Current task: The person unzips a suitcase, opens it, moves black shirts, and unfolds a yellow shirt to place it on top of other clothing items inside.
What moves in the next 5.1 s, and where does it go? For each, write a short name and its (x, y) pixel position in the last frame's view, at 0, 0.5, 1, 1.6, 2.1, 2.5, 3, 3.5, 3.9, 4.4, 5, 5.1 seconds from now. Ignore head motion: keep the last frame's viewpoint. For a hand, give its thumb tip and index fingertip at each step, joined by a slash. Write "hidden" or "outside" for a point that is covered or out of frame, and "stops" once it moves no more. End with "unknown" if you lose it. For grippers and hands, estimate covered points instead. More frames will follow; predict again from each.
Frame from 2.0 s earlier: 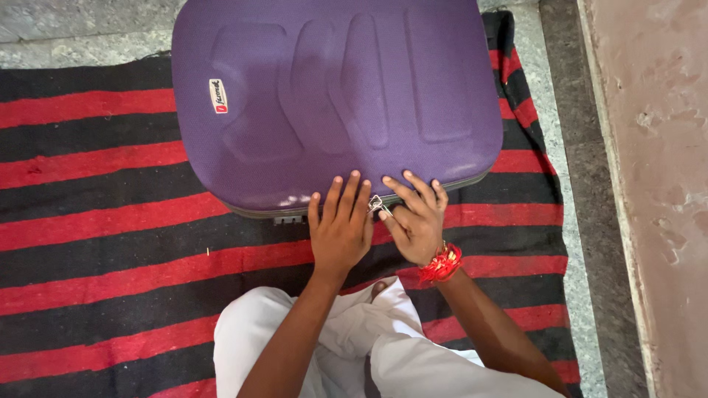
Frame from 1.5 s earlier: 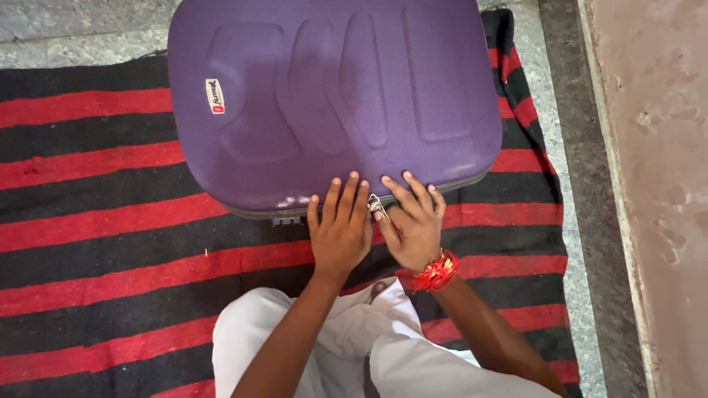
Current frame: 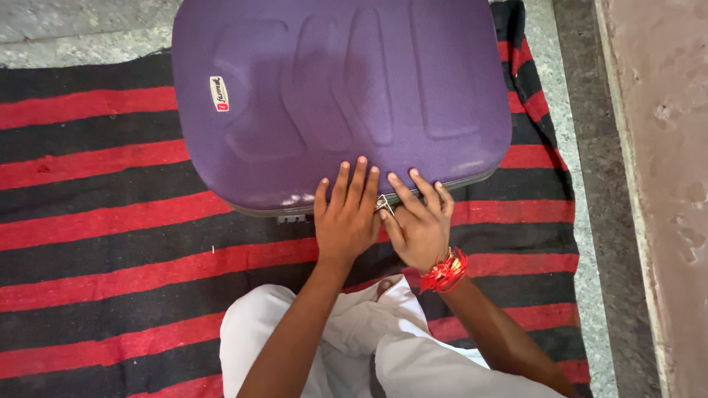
purple suitcase: (342, 101) (340, 102) (338, 102) (338, 103) (339, 103) (337, 104) (335, 104) (334, 103) (333, 96) (330, 92) stops
left hand: (381, 204)/(372, 168) (381, 202)/(372, 170) (383, 202)/(372, 168) (377, 205)/(375, 172) (377, 204)/(377, 173) (376, 205)/(376, 175) (378, 203)/(375, 174) (382, 200)/(379, 173) (385, 198)/(381, 173) (388, 195)/(380, 171) stops
right hand: (384, 212)/(397, 219) (385, 213)/(396, 217) (386, 213)/(397, 217) (387, 214)/(399, 218) (392, 215)/(400, 219) (393, 212)/(402, 220) (408, 209)/(415, 214) (441, 198)/(448, 202) (464, 192)/(470, 199) (487, 178)/(491, 178) (485, 181)/(487, 185) (484, 181)/(486, 186)

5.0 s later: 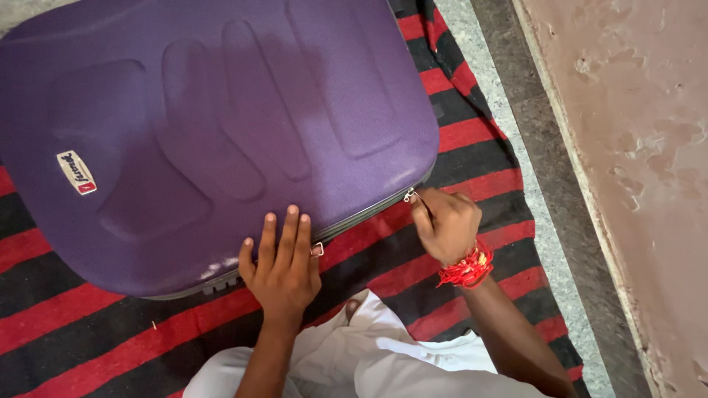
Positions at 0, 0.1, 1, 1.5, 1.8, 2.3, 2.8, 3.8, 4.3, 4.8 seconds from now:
purple suitcase: (216, 142) (216, 142) (221, 144) (222, 143) (222, 142) (225, 141) (230, 136) (229, 124) stops
left hand: (314, 240)/(302, 215) (314, 241)/(302, 216) (314, 243)/(303, 216) (316, 242)/(304, 216) (316, 242)/(306, 217) (316, 240)/(306, 215) (364, 193)/(340, 143) (374, 171)/(352, 118) (369, 169)/(352, 117) (369, 164)/(352, 115)
right hand: (417, 198)/(420, 201) (416, 198)/(420, 203) (437, 186)/(442, 191) (445, 180)/(445, 178) (449, 167)/(447, 165) (455, 144)/(449, 143) (452, 135)/(452, 135) (424, 49)/(419, 50) (408, 44)/(403, 34) (396, 2)/outside

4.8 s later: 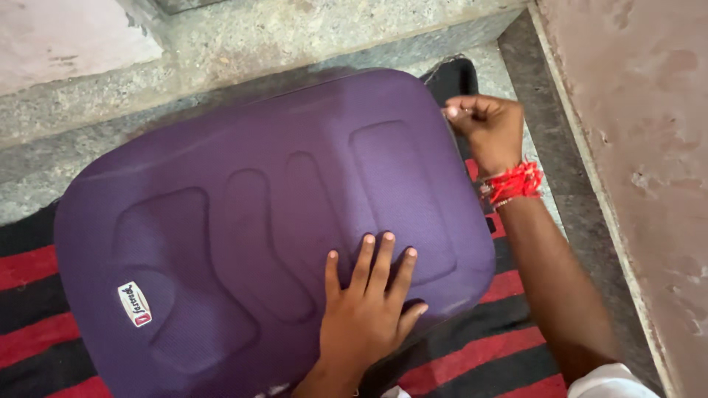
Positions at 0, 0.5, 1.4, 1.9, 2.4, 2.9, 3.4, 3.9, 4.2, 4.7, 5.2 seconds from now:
purple suitcase: (274, 241) (273, 242) (276, 239) (280, 239) (276, 245) (285, 247) (287, 245) (291, 242) (290, 241) (288, 246) (280, 256)
right hand: (451, 110)/(448, 106) (427, 77)/(426, 74) (375, 52)/(377, 44) (377, 61)/(379, 45) (366, 55)/(367, 50) (374, 52)/(374, 51) (399, 51)/(396, 50) (371, 64)/(383, 61) (391, 63)/(419, 55) (363, 65)/(378, 64) (359, 85)/(365, 58)

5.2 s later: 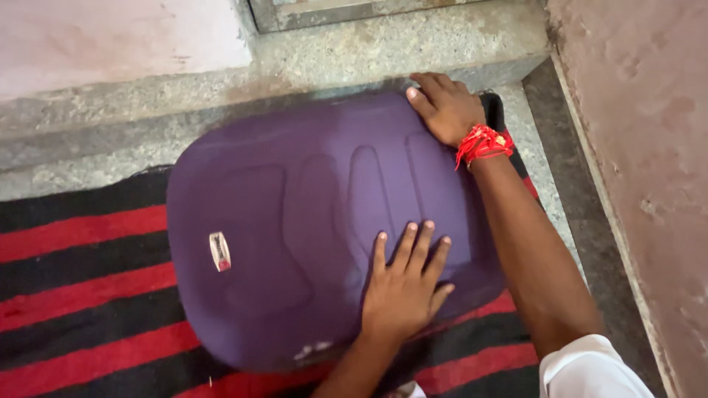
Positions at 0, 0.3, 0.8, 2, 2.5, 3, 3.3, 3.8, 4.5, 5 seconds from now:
purple suitcase: (334, 227) (333, 228) (329, 236) (337, 244) (333, 252) (328, 253) (331, 257) (327, 257) (324, 242) (327, 233)
left hand: (451, 287)/(443, 239) (433, 332)/(429, 283) (371, 355)/(366, 349) (330, 371)/(325, 384) (255, 394)/outside (264, 391)/(259, 390) (255, 392)/(255, 389) (205, 376)/(208, 378) (149, 282)/(156, 276) (135, 202)/(136, 198)
right hand: (413, 96)/(416, 78) (413, 163)/(428, 119) (416, 222)/(436, 174) (373, 348)/(390, 295) (364, 339)/(380, 302) (360, 336)/(375, 298) (364, 338)/(378, 302) (363, 334)/(376, 297) (360, 329)/(370, 292) (360, 321)/(368, 284)

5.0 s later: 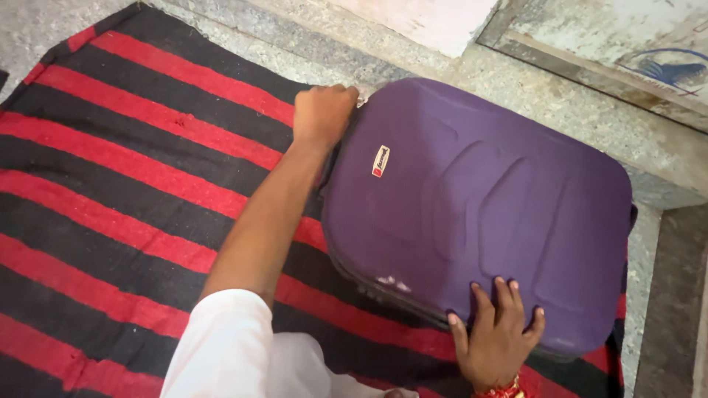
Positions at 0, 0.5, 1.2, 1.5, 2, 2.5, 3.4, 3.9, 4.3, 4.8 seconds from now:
purple suitcase: (476, 219) (475, 211) (476, 211) (478, 208) (474, 200) (467, 223) (449, 244) (438, 248) (457, 245) (469, 251)
left hand: (343, 107)/(346, 104) (373, 70)/(376, 70) (413, 71)/(407, 73) (407, 64)/(405, 63) (356, 119)/(363, 112) (327, 186)/(332, 165) (310, 183)/(319, 180) (306, 186)/(313, 187) (283, 208)/(308, 206) (276, 182)/(312, 168)
right hand: (452, 310)/(479, 285) (450, 307)/(478, 284) (456, 313)/(473, 294) (448, 313)/(472, 294) (534, 306)/(563, 288) (621, 304)/(599, 282) (592, 323)/(567, 306) (590, 334)/(565, 316) (638, 363)/(611, 328) (705, 393)/(625, 325)

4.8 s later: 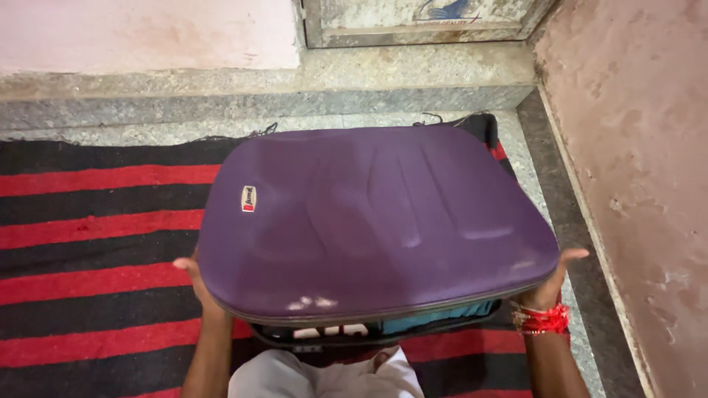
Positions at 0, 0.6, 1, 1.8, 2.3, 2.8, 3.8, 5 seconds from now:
purple suitcase: (376, 232) (371, 202) (367, 199) (367, 205) stops
left hand: (184, 258)/(219, 227) (256, 158)/(214, 131) (257, 150)/(211, 120) (250, 149)/(240, 142) (259, 153)/(251, 153) (262, 155)/(255, 157) (303, 195)/(273, 165) (385, 198)/(355, 165)
right hand: (584, 249)/(522, 226) (472, 144)/(499, 117) (444, 150)/(471, 115) (444, 156)/(462, 124) (439, 164)/(451, 137) (437, 173)/(456, 145) (437, 182)/(454, 154) (433, 197)/(455, 167)

